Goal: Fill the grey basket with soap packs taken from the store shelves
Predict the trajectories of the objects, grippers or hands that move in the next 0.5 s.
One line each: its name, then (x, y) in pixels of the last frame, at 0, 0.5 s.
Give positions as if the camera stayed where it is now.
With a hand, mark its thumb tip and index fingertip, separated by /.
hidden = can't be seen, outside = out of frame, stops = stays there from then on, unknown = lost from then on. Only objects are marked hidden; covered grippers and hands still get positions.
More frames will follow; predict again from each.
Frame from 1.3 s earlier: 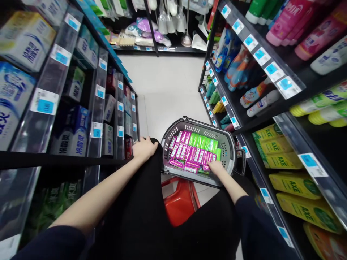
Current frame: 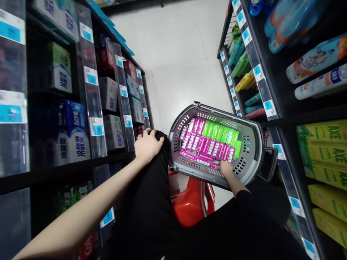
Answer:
right hand: (216, 167)/(219, 166) (231, 164)/(231, 165)

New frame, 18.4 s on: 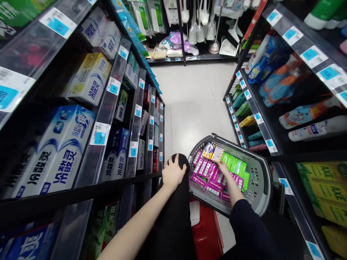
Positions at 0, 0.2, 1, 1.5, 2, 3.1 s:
yellow soap pack: (218, 153) (218, 155) (218, 152) (217, 150) (208, 155) (213, 150)
right hand: (215, 162)/(217, 161) (216, 175)/(216, 174) (210, 161)/(212, 150) (204, 159)/(214, 144) (205, 162)/(212, 146) (202, 157)/(210, 143)

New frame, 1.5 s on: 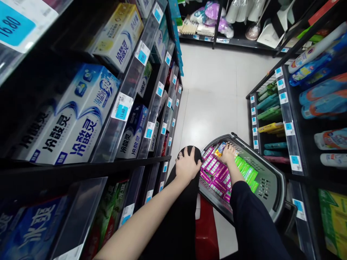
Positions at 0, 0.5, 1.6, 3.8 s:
yellow soap pack: (230, 150) (223, 154) (226, 149) (229, 155)
right hand: (215, 155)/(228, 143) (219, 161)/(229, 146) (213, 153)/(225, 141) (230, 155)/(228, 155)

